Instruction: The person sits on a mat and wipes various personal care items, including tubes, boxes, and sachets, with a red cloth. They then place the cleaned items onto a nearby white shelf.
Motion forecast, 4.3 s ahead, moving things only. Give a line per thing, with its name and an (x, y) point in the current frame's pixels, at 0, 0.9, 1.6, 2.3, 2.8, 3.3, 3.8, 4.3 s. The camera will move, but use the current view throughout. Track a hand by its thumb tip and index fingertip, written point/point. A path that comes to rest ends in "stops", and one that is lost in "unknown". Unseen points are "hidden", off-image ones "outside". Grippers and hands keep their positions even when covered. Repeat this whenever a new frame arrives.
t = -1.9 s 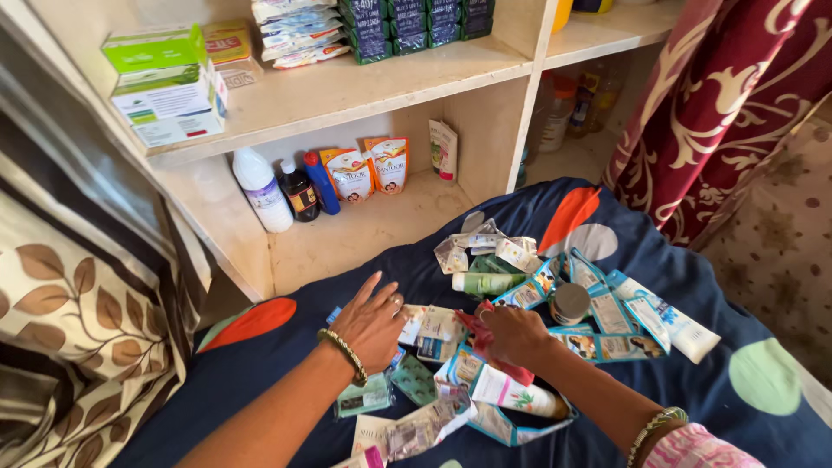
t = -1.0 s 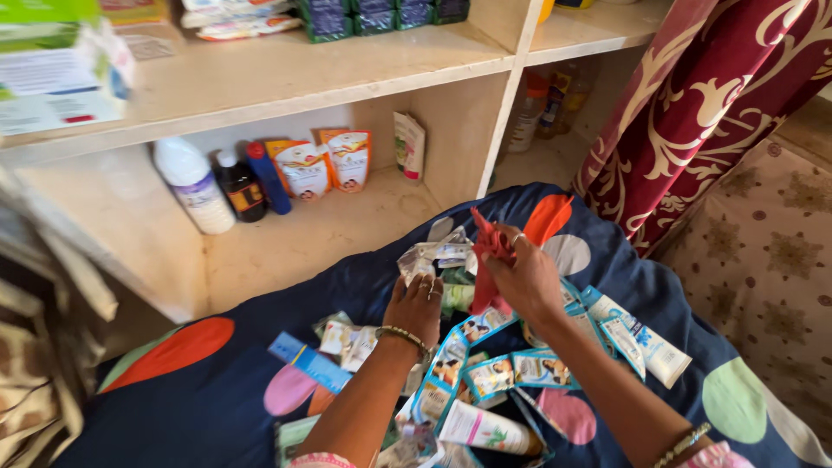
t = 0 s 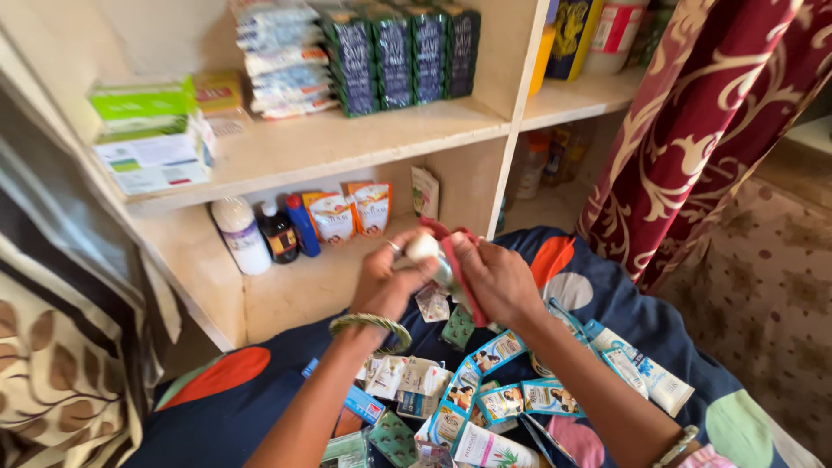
red cloth: (462, 270) (447, 307) (471, 340) (610, 151) (308, 382) hidden (459, 293) hidden
green tube with white cap: (434, 260) (362, 213) (307, 196) (221, 207) (70, 198) (270, 217) (303, 413) (280, 302)
left hand: (433, 262)/(432, 238) (329, 106)/(355, 83) outside outside outside (168, 2)/(270, 63) (412, 185)/(432, 215) (330, 74)/(373, 109)
right hand: (457, 237)/(468, 267) (339, 277)/(348, 240) (343, 332)/(369, 265) outside/(519, 45) (197, 347)/(187, 102) (293, 268)/(297, 8) (363, 194)/(433, 157) (161, 396)/(191, 35)

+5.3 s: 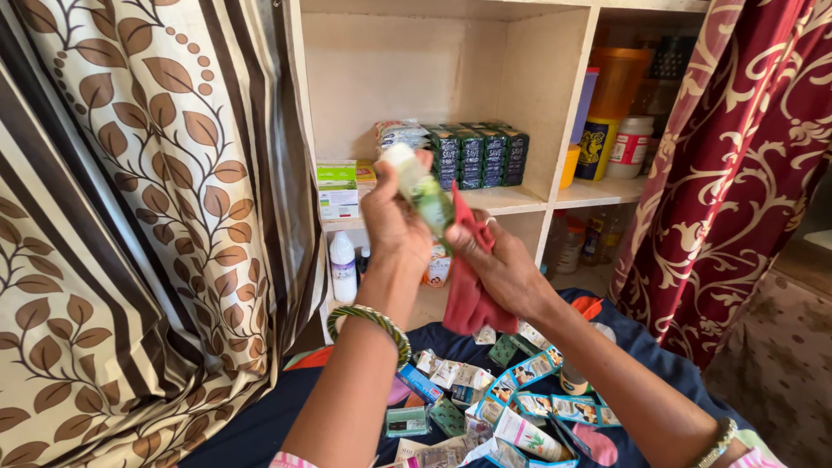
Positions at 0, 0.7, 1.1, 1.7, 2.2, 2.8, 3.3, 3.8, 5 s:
red cloth: (471, 279) (506, 284) (516, 383) stops
green tube with white cap: (424, 195) (441, 239) (452, 262) (464, 294) (495, 281) (496, 280) stops
left hand: (377, 162)/(408, 152) (405, 190)/(393, 186) (402, 242)/(402, 242) (425, 292)/(430, 293) (439, 310)/(433, 310) (439, 311)/(427, 305) (443, 309)/(428, 305) (442, 308)/(431, 301) (451, 360)/(455, 339)
right hand: (454, 232)/(455, 223) (489, 239)/(498, 266) (506, 277)/(505, 272) (486, 287)/(477, 290) (506, 275)/(508, 277) (501, 274)/(505, 277) (492, 271)/(497, 272) (490, 273)/(500, 264) (518, 396)/(516, 370)

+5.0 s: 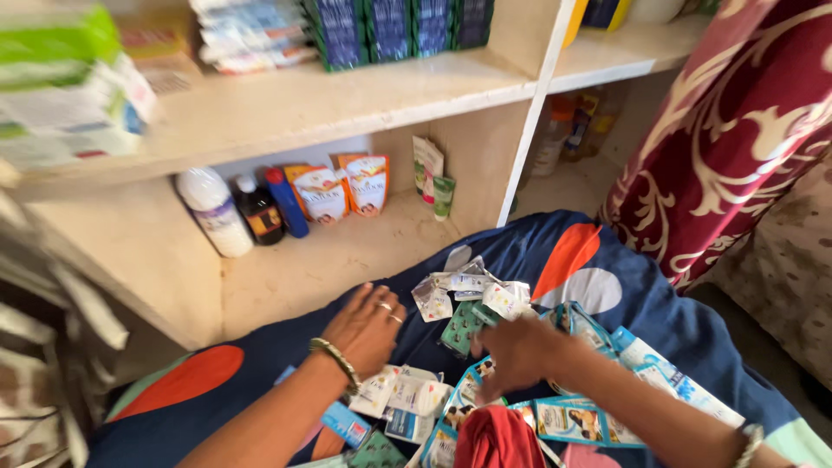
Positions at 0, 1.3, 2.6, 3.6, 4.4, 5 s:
red cloth: (499, 439) (337, 430) (652, 338) (691, 417) (653, 373) (578, 336)
white face wash tube with blue cap: (663, 373) (663, 373) (663, 373) hidden (600, 303) (441, 341)
left hand: (391, 342)/(397, 308) (325, 372)/(298, 332) (468, 245)/(472, 246) (445, 293)/(450, 295) (467, 279)/(469, 277) (464, 231)/(463, 237)
right hand: (487, 404)/(485, 352) (392, 331)/(384, 296) (648, 239)/(654, 236) (649, 356)/(674, 337) (598, 310)/(597, 294) (560, 170)/(543, 181)

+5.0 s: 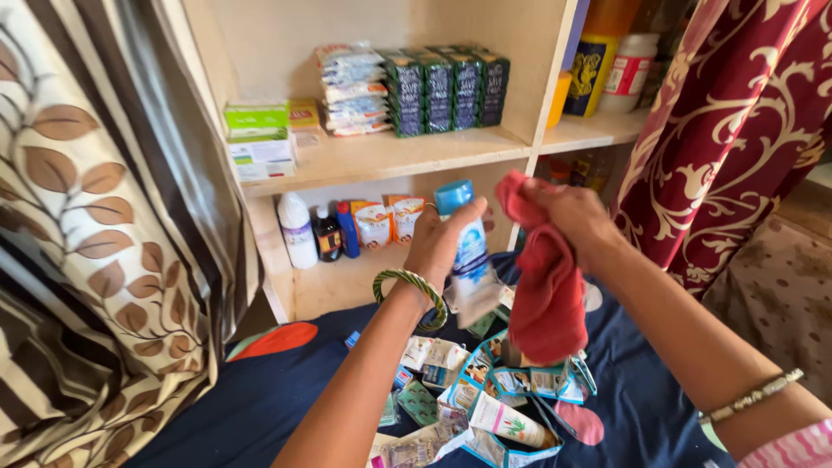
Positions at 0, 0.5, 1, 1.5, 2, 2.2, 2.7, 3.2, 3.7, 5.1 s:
red cloth: (543, 276) (476, 256) (473, 264) (471, 265) (398, 141) (377, 161) (390, 120) (500, 311) (498, 322) (495, 299)
white face wash tube with blue cap: (468, 254) (453, 205) (441, 189) (413, 228) (371, 145) (344, 153) (352, 121) (419, 191) (383, 212) (462, 270)
left hand: (480, 203)/(478, 213) (465, 209)/(446, 197) (464, 173)/(451, 151) (461, 158)/(462, 153) (346, 108)/(414, 127) (314, 94)/(371, 141) (326, 73)/(398, 106) (363, 100)/(414, 104) (352, 104)/(348, 125) (436, 139)/(465, 154)
right hand: (531, 185)/(524, 192) (453, 167)/(429, 156) (444, 148)/(415, 132) (456, 137)/(430, 126) (375, 259)/(372, 165) (384, 267)/(349, 192) (366, 253)/(351, 154) (388, 186)/(428, 90) (395, 252)/(428, 229) (444, 169)/(454, 135)

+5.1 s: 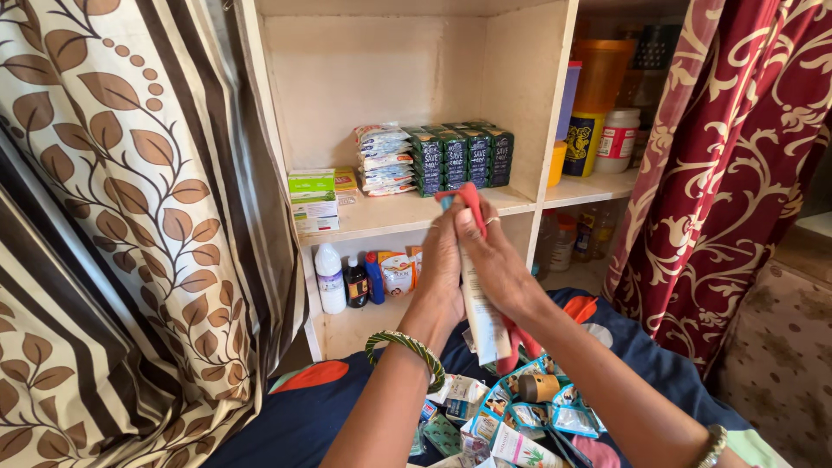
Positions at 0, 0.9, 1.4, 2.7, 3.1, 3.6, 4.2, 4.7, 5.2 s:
red cloth: (501, 306) (485, 347) (433, 269) (555, 353) (546, 377) stops
white face wash tube with blue cap: (476, 286) (409, 223) (375, 211) (506, 267) (484, 264) (497, 255) (508, 257) (500, 269) (488, 278)
left hand: (455, 193)/(476, 204) (384, 172)/(380, 176) (363, 175)/(357, 182) (486, 193)/(492, 203) (446, 218)/(439, 216) (446, 224)/(451, 226) (437, 268)/(441, 273) (440, 306)/(429, 304) (427, 323)/(413, 313)
right hand: (460, 212)/(467, 190) (452, 259)/(462, 279) (431, 303)/(433, 232) (533, 222)/(520, 246) (567, 247)/(581, 256) (549, 256)/(539, 262) (537, 248)/(540, 241) (513, 264)/(516, 249) (494, 280)/(493, 265)

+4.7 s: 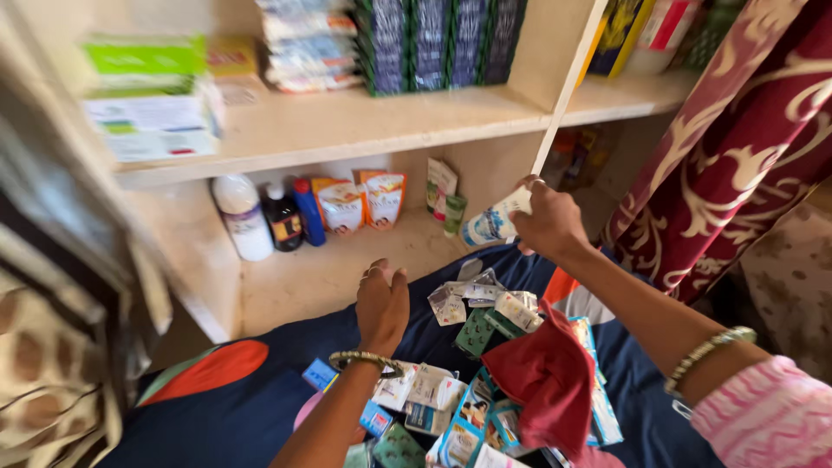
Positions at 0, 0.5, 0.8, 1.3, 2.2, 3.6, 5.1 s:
red cloth: (546, 383) (546, 383) (546, 383) (546, 383) (546, 383) (484, 411) (525, 402)
white face wash tube with blue cap: (495, 220) (468, 219) stops
white aloe tube with pink stripe: (497, 459) hidden hidden hidden hidden hidden (501, 413)
left hand: (401, 268)/(385, 261) (383, 275)/(364, 261) (381, 272)/(361, 261) (381, 269)/(360, 261) (395, 275)/(385, 251) (438, 415)/(453, 388) (395, 385)/(393, 355)
right hand: (514, 213)/(519, 188) (475, 221)/(475, 201) (472, 223)/(473, 202) (474, 209)/(482, 200) (476, 224)/(484, 199) (512, 461)/(494, 414) (496, 380)/(517, 376)

